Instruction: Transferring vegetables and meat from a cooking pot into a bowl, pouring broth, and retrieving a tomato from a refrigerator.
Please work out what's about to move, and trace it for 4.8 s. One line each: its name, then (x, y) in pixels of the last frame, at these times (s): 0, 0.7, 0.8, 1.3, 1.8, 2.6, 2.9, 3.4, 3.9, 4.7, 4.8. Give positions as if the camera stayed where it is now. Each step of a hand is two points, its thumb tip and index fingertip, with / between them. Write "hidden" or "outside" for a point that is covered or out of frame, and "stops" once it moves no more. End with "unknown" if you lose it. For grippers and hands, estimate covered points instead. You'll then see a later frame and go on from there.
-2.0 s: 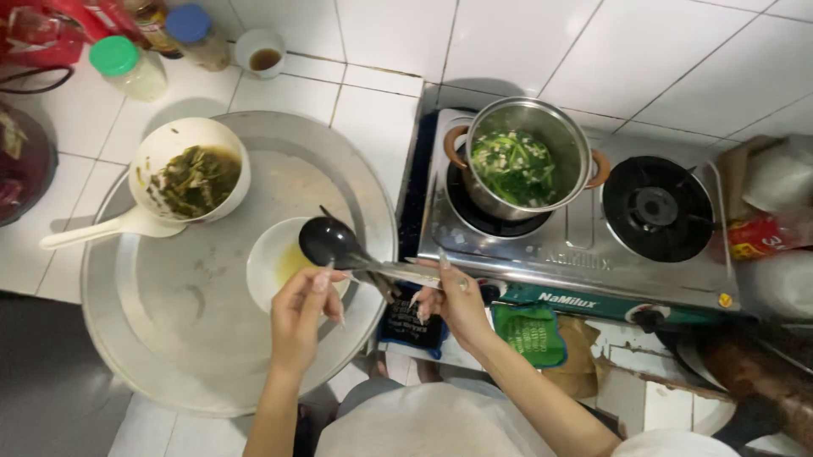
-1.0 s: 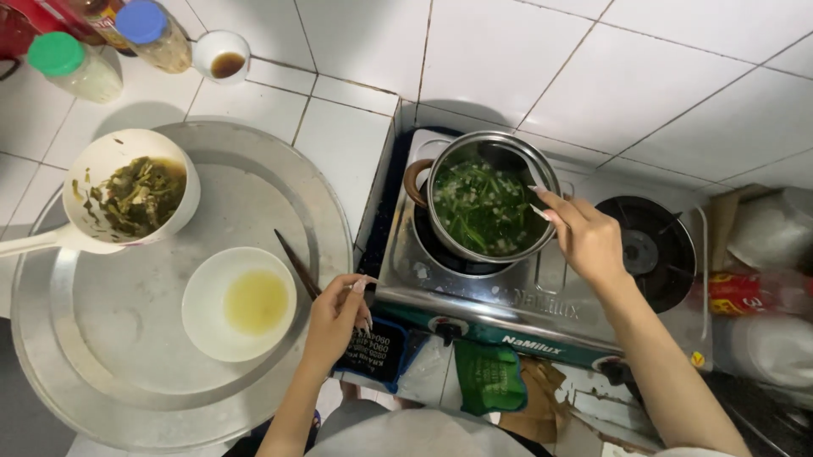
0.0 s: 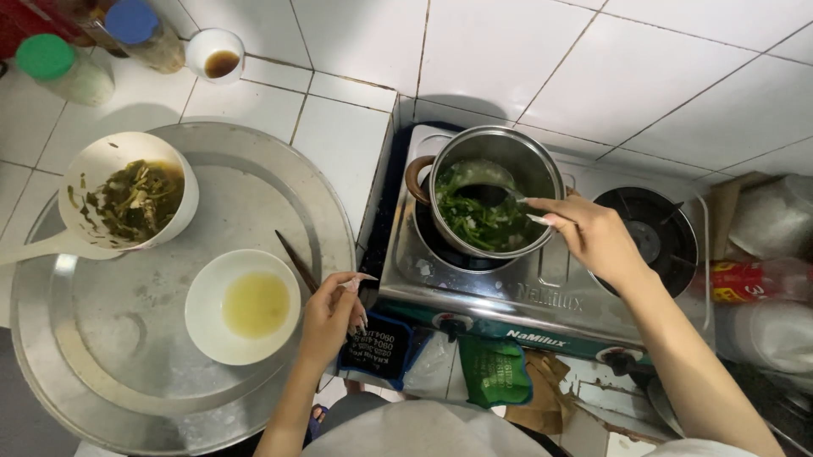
black ladle with metal handle: (511, 197) (537, 178) (538, 180) (511, 197) (505, 208) (494, 210) (498, 216) (507, 213) (518, 201) (560, 180) (568, 177)
white serving bowl: (243, 306) (243, 306) (243, 306) (243, 306) (243, 306) (243, 306) (243, 306) (251, 280) (254, 280) (361, 169) (371, 159)
bunch of cooked bright green vegetables: (480, 216) (476, 209) (477, 208) (474, 213) (469, 213) (460, 204) (465, 195) (468, 186) (475, 178) (503, 154) (507, 150)
left hand: (355, 285)/(364, 278) (348, 282)/(359, 278) (348, 281)/(358, 278) (349, 284)/(358, 279) (345, 289)/(355, 283) (319, 296)/(331, 290) (305, 292)/(312, 278) (219, 303)/(178, 297) (222, 303)/(221, 299) (312, 177)/(307, 154) (324, 164)/(317, 140)
right hand: (543, 215)/(532, 200) (566, 186)/(560, 177) (573, 180)/(564, 178) (565, 177)/(542, 189) (547, 202)/(530, 200) (537, 199)/(514, 207) (556, 214)/(525, 215) (582, 220)/(542, 217) (610, 214)/(561, 209) (681, 194)/(622, 191) (690, 189)/(629, 186)

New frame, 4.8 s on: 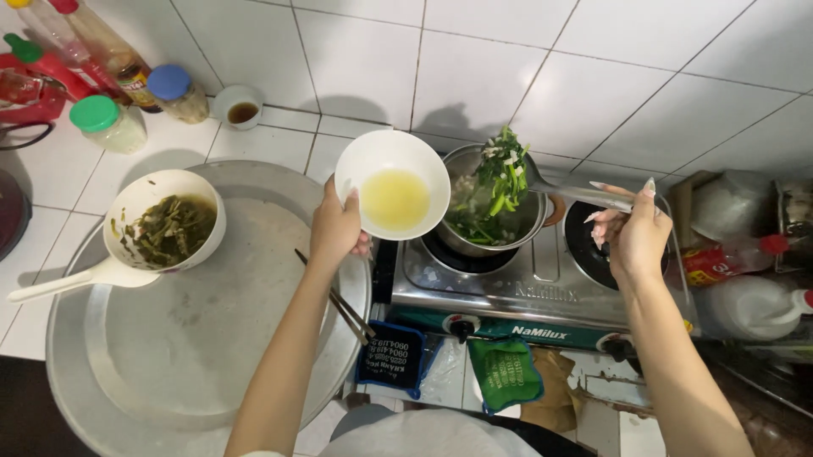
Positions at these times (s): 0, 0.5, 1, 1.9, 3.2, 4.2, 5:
black ladle with metal handle: (555, 188) (588, 165) (626, 122) (542, 163) (444, 219) (532, 227) (521, 243)
white serving bowl: (393, 184) (423, 163) (445, 165) (460, 194) (400, 238) (397, 246) (397, 247)
bunch of cooked bright green vegetables: (502, 171) (527, 147) (556, 110) (476, 162) (399, 249) (396, 255) (397, 256)
left hand: (355, 190)/(345, 173) (385, 167)/(374, 147) (408, 165)/(393, 144) (418, 180)/(413, 177) (358, 238)/(356, 230) (358, 258)/(353, 242) (357, 257)/(352, 242)
right hand: (653, 185)/(605, 190) (710, 155)/(653, 161) (788, 104)/(710, 118) (665, 131)/(606, 148) (499, 281)/(487, 254) (543, 250)/(542, 231) (566, 236)/(546, 239)

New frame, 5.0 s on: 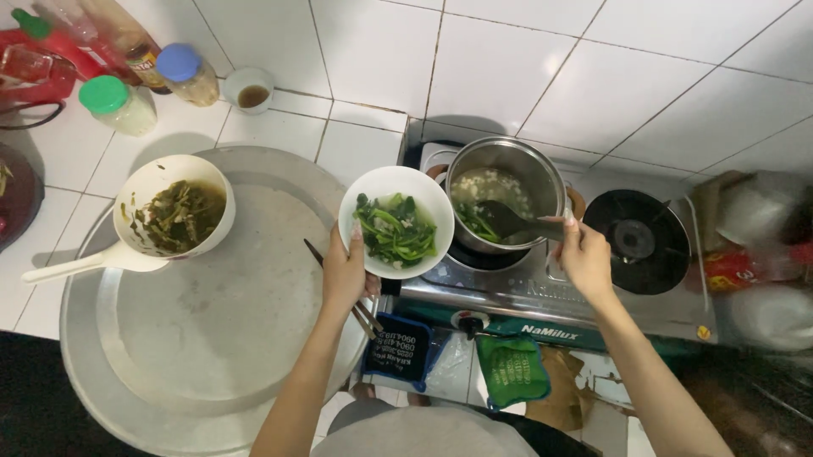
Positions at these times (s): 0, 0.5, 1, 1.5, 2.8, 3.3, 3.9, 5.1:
black ladle with metal handle: (523, 223) (504, 212) (525, 221) (518, 226) (576, 207) (605, 191) (605, 190) (492, 239)
white serving bowl: (396, 222) (394, 221) (393, 218) (393, 218) (436, 172) (450, 163) (478, 191) (436, 258)
bunch of cooked bright green vegetables: (396, 231) (395, 230) (392, 227) (391, 227) (432, 185) (443, 178) (473, 201) (434, 261)
left hand: (356, 230)/(353, 216) (355, 232)/(350, 215) (353, 228)/(348, 214) (355, 227)/(350, 211) (394, 172)/(391, 164) (409, 161)/(402, 153) (439, 187)/(429, 173) (390, 259)/(389, 244)
right hand: (569, 217)/(549, 220) (538, 210)/(527, 214) (561, 217)/(547, 213) (563, 216)/(538, 222) (685, 207)/(634, 208) (739, 182)/(672, 191) (780, 168)/(699, 180) (549, 324)/(537, 293)

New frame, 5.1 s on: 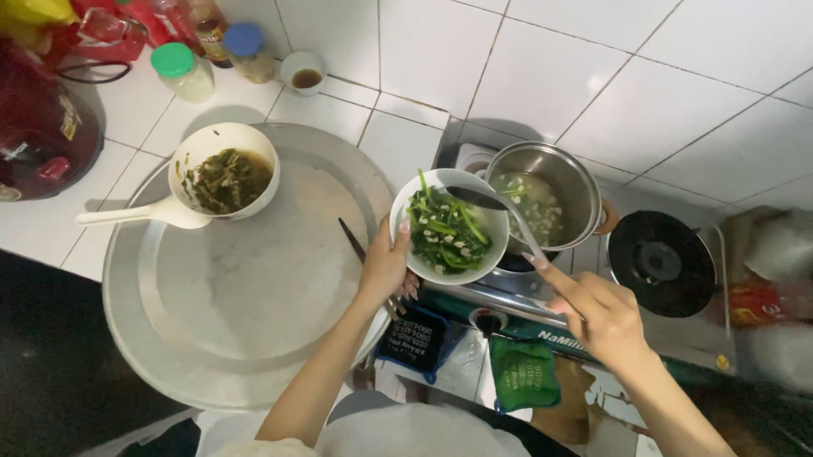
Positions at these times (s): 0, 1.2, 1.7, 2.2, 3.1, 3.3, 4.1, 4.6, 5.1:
black ladle with metal handle: (504, 207) (361, 211) (402, 222) (554, 166) (535, 190) (533, 200) (538, 202) (554, 182) (558, 176)
white serving bowl: (448, 226) (306, 246) stops
bunch of cooked bright green vegetables: (446, 231) (310, 248) stops
left hand: (406, 221)/(406, 210) (275, 263)/(270, 253) (271, 245)/(247, 232) (403, 223)/(406, 211) (421, 231)/(417, 245) (419, 232)/(416, 245) (400, 231)/(405, 235) (387, 224)/(394, 226) (273, 225)/(240, 219)
right hand: (548, 292)/(541, 261) (418, 241)/(404, 231) (487, 228)/(457, 227) (580, 187)/(573, 171) (582, 170)/(563, 180) (584, 178)/(562, 189) (621, 199)/(587, 203) (654, 184)/(615, 186) (661, 174)/(619, 179)

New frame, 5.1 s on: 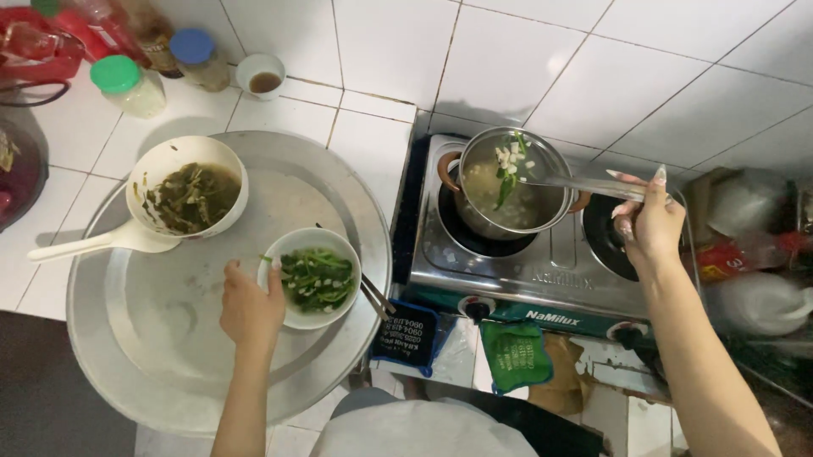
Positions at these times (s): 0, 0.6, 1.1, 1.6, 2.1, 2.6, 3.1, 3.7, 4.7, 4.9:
black ladle with metal handle: (559, 180) (558, 184) (565, 178) (588, 167) (616, 147) (571, 164) (518, 174) (478, 180) (348, 231) (341, 234)
white serving bowl: (310, 278) (316, 269) (320, 263) (400, 200) (471, 163) (475, 174) (439, 201) (414, 213) (315, 265) (307, 269)
bunch of cooked bright green vegetables: (316, 279) (319, 272) (323, 266) (399, 205) (463, 170) (470, 180) (435, 207) (412, 219) (316, 268) (307, 271)
left hand: (273, 260)/(236, 258) (297, 285)/(279, 274) (293, 277)/(287, 271) (364, 206)/(358, 196) (444, 154)/(431, 141) (442, 162)/(432, 153) (398, 194)/(393, 184) (370, 218)/(365, 207) (271, 284)/(265, 274) (266, 290)/(257, 280)
right hand: (663, 174)/(621, 180) (662, 176)/(619, 183) (673, 172)/(627, 178) (709, 155)/(658, 164) (771, 128)/(707, 142) (710, 128)/(651, 146) (620, 125)/(576, 150) (540, 247)/(529, 222) (396, 251)/(382, 242) (383, 244)/(372, 237)

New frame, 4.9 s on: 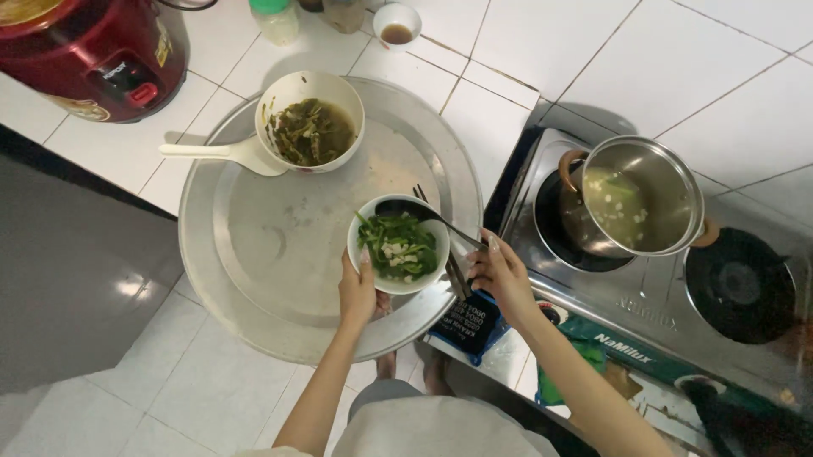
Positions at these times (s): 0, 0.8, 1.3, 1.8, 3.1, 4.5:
black ladle with metal handle: (440, 218) (456, 209) stops
black pot holder with blue trim: (466, 320) (466, 320) (466, 320) (484, 322) (533, 292) (546, 181)
green pot holder: (559, 381) (559, 381) (559, 381) (559, 381) (560, 373) (705, 254)
left hand: (367, 257)/(358, 243) (363, 257)/(341, 236) (493, 374)/(484, 362) (493, 334)/(494, 330) (556, 284)/(552, 290) (568, 135)/(576, 140)
right hand: (494, 244)/(480, 232) (526, 311)/(537, 289) (596, 406)/(588, 389) outside/(634, 448) (598, 402)/(605, 386) (788, 252)/(756, 251)

